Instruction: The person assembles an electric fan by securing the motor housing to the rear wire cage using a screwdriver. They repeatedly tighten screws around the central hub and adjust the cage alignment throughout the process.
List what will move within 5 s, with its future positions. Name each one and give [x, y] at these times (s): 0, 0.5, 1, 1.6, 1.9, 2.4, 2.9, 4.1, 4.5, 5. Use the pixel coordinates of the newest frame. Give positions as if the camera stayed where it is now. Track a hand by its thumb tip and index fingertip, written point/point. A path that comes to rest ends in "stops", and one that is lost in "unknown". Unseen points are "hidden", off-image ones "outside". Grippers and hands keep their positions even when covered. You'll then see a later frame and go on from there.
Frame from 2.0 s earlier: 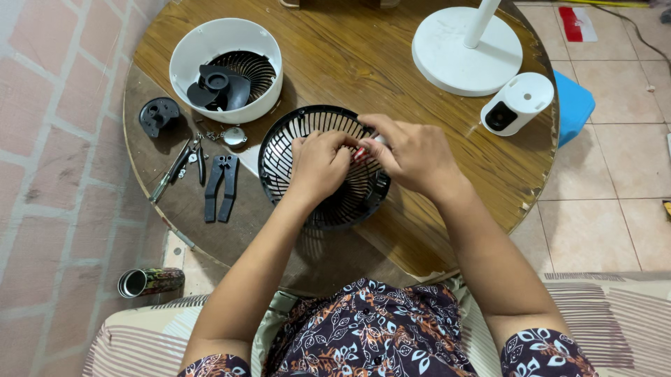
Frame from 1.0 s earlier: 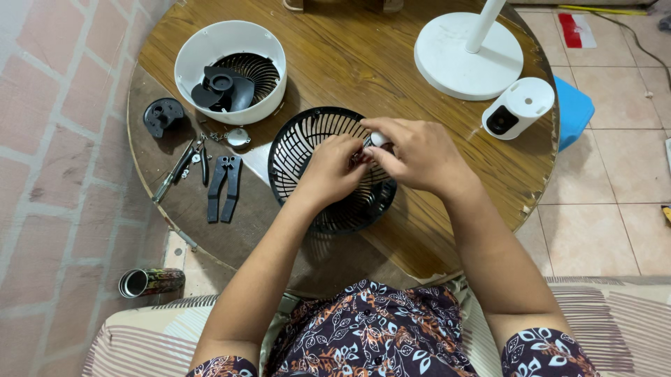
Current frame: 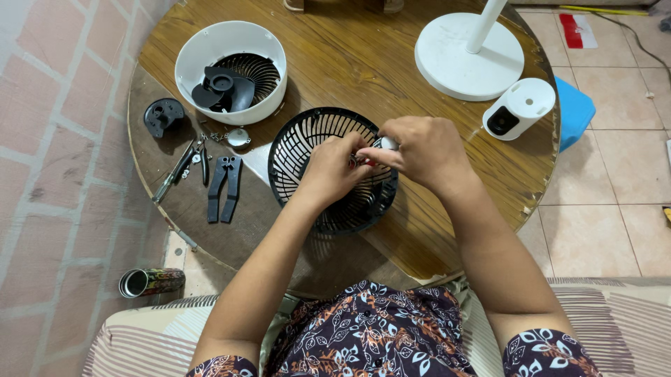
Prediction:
red and white handled screwdriver: [373, 154] [368, 153] [370, 152] [376, 150] [375, 154] [374, 156] [370, 152] [424, 125] [402, 136] [398, 139]
left hand: [373, 167]/[362, 151] [370, 168]/[365, 149] [369, 167]/[373, 152] [372, 166]/[370, 151] [374, 167]/[375, 150] [370, 168]/[363, 150] [370, 166]/[365, 152] [359, 159]/[350, 117] stops
right hand: [365, 156]/[390, 140] [381, 158]/[394, 137] [371, 163]/[380, 134] [371, 163]/[381, 128] [374, 168]/[400, 144] [389, 166]/[370, 126] [374, 164]/[384, 140] [430, 142]/[447, 138] [407, 154]/[420, 152] [399, 156]/[410, 154]

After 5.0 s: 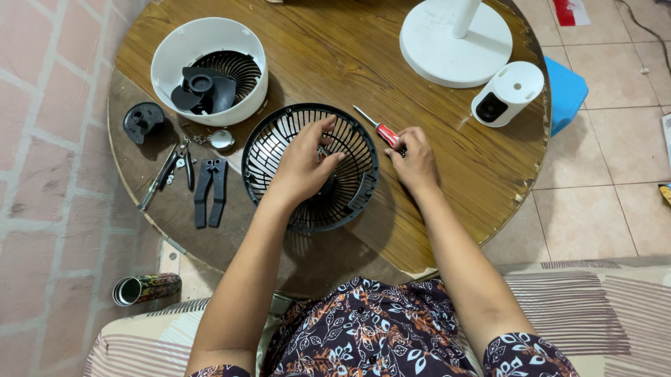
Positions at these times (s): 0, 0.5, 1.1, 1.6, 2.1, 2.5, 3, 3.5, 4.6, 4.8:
black round fan cage with motor: [310, 168] [307, 171] [284, 169] [288, 167] [299, 169] [305, 167] [303, 164] [295, 165] stops
red and white handled screwdriver: [385, 133] [379, 142] [379, 142] [379, 142] [379, 142] [379, 142] [379, 142] [381, 126] [368, 146] [368, 146]
left hand: [343, 157]/[333, 116] [315, 136]/[306, 114] [185, 170]/[181, 164] [205, 166]/[199, 164] [210, 153]/[205, 157] [260, 122]/[257, 127] [327, 116]/[322, 127] [313, 119]/[309, 126] [304, 115]/[307, 136] [306, 114]/[307, 137]
right hand: [387, 151]/[398, 148] [314, 187]/[304, 141] [266, 180]/[265, 154] [271, 178]/[271, 153] [284, 179]/[283, 152] [292, 181]/[288, 143] [376, 127]/[376, 115] [380, 135]/[391, 130] [382, 158]/[367, 139] [381, 157]/[366, 139]

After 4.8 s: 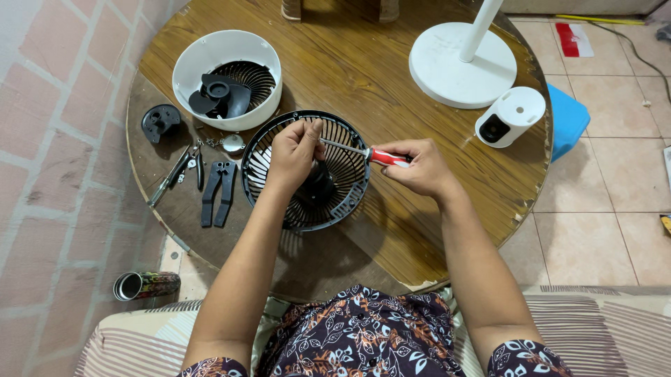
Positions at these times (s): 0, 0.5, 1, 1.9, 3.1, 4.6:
black round fan cage with motor: [305, 171] [307, 171] [307, 166] [312, 163] [318, 166] [321, 170]
red and white handled screwdriver: [377, 156] [380, 157] [393, 148] [387, 142] [361, 167] [359, 159]
left hand: [319, 122]/[318, 144] [319, 125]/[322, 137] [315, 141]/[298, 132] [328, 153]/[316, 129] [342, 165]/[334, 141] [355, 170]/[349, 154]
right hand: [389, 168]/[375, 149] [390, 171]/[378, 150] [399, 166]/[401, 149] [397, 158]/[402, 142] [367, 172]/[371, 161] [359, 156]/[370, 138]

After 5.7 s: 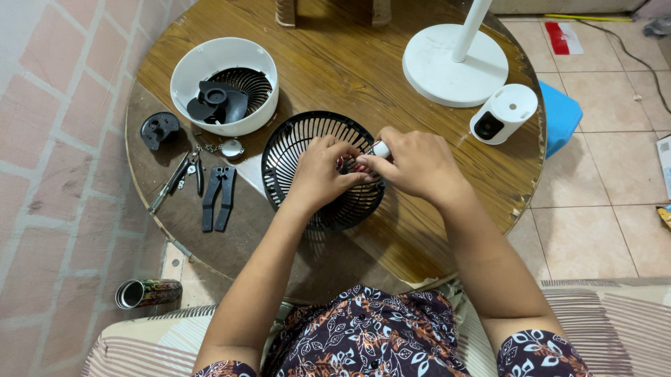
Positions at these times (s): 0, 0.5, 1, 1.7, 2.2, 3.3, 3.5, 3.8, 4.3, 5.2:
left hand: [365, 178]/[353, 157] [359, 174]/[353, 159] [364, 176]/[355, 161] [363, 176]/[355, 161] [361, 177]/[354, 161] [364, 176]/[355, 163] [364, 177]/[356, 162] [360, 174]/[351, 159] [359, 171]/[351, 159] [337, 158]/[343, 156]
right hand: [363, 161]/[388, 151] [372, 164]/[363, 136] [357, 169]/[379, 147] [364, 173]/[362, 139] [357, 169]/[384, 150] [365, 173]/[389, 150] [357, 167]/[395, 153] [375, 168]/[361, 139] [359, 168]/[396, 145] [354, 175]/[356, 144]

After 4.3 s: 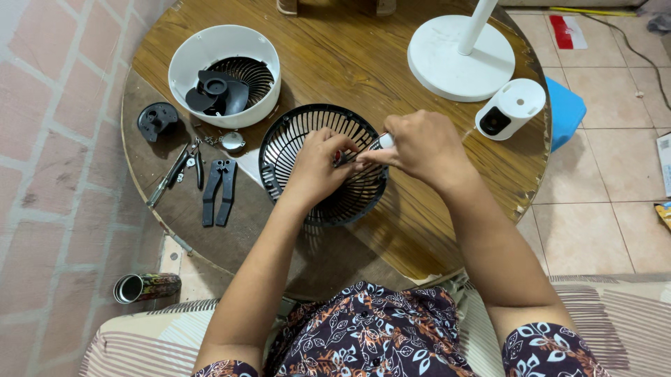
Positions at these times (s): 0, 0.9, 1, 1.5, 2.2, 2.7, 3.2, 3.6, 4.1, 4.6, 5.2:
black round fan cage with motor: [323, 164] [318, 165] [317, 165] [318, 165] [318, 165] [320, 163] [319, 161] [320, 161] [321, 161] [320, 163] [306, 168]
red and white handled screwdriver: [368, 153] [359, 156] [358, 156] [359, 159] [357, 150] [392, 122] [400, 133] [389, 140] [387, 140] [384, 146] [380, 154]
left hand: [361, 166]/[353, 153] [339, 153]/[345, 151] [340, 152]/[346, 151] [338, 153]/[344, 151] [341, 153]/[344, 154] [332, 150]/[338, 151] [332, 147]/[336, 147] [333, 148]/[338, 149] [336, 149]/[340, 150] [337, 147]/[339, 142] [209, 153]/[210, 150]
right hand: [362, 163]/[400, 140] [357, 170]/[360, 138] [354, 167]/[361, 136] [365, 166]/[356, 139] [354, 160]/[364, 135] [394, 131]/[411, 110] [405, 146]/[418, 144] [397, 156]/[403, 148] [388, 158]/[400, 136] [369, 156]/[366, 126] [291, 181]/[288, 153]

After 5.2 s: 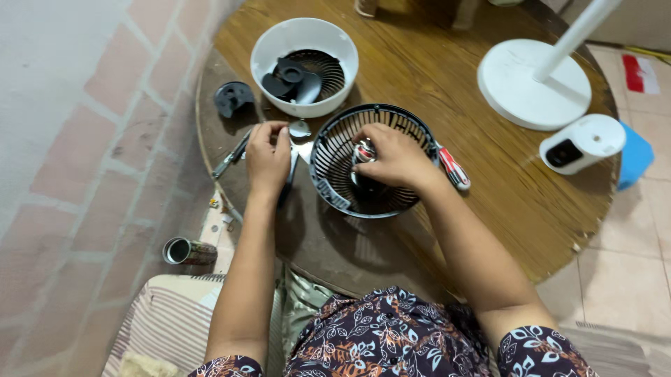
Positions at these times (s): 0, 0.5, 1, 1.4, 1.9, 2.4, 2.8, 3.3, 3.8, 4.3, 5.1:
black round fan cage with motor: [374, 160] [369, 158] [374, 161] [382, 164] [390, 160] [383, 158] [384, 159] stops
red and white handled screwdriver: [448, 163] [448, 163] [448, 163] [448, 163] [448, 163] [441, 148] [465, 125] [452, 154] [454, 153] [459, 150] [481, 138]
left hand: [284, 130]/[284, 128] [275, 149]/[275, 145] [278, 139]/[273, 139] [333, 121]/[329, 120] [407, 123]/[400, 125] [407, 122]/[401, 124] [409, 129]/[406, 126] [406, 130]/[409, 120] [408, 131]/[410, 122] [411, 133]/[412, 126] [417, 139]/[397, 98]
right hand: [358, 170]/[359, 142] [355, 167]/[351, 142] [359, 170]/[355, 144] [362, 173]/[369, 138] [433, 144]/[436, 125] [440, 162]/[453, 155] [472, 139]/[467, 133] [467, 166]/[459, 153] [472, 165]/[463, 152] [474, 165]/[478, 145] [506, 144]/[517, 130]

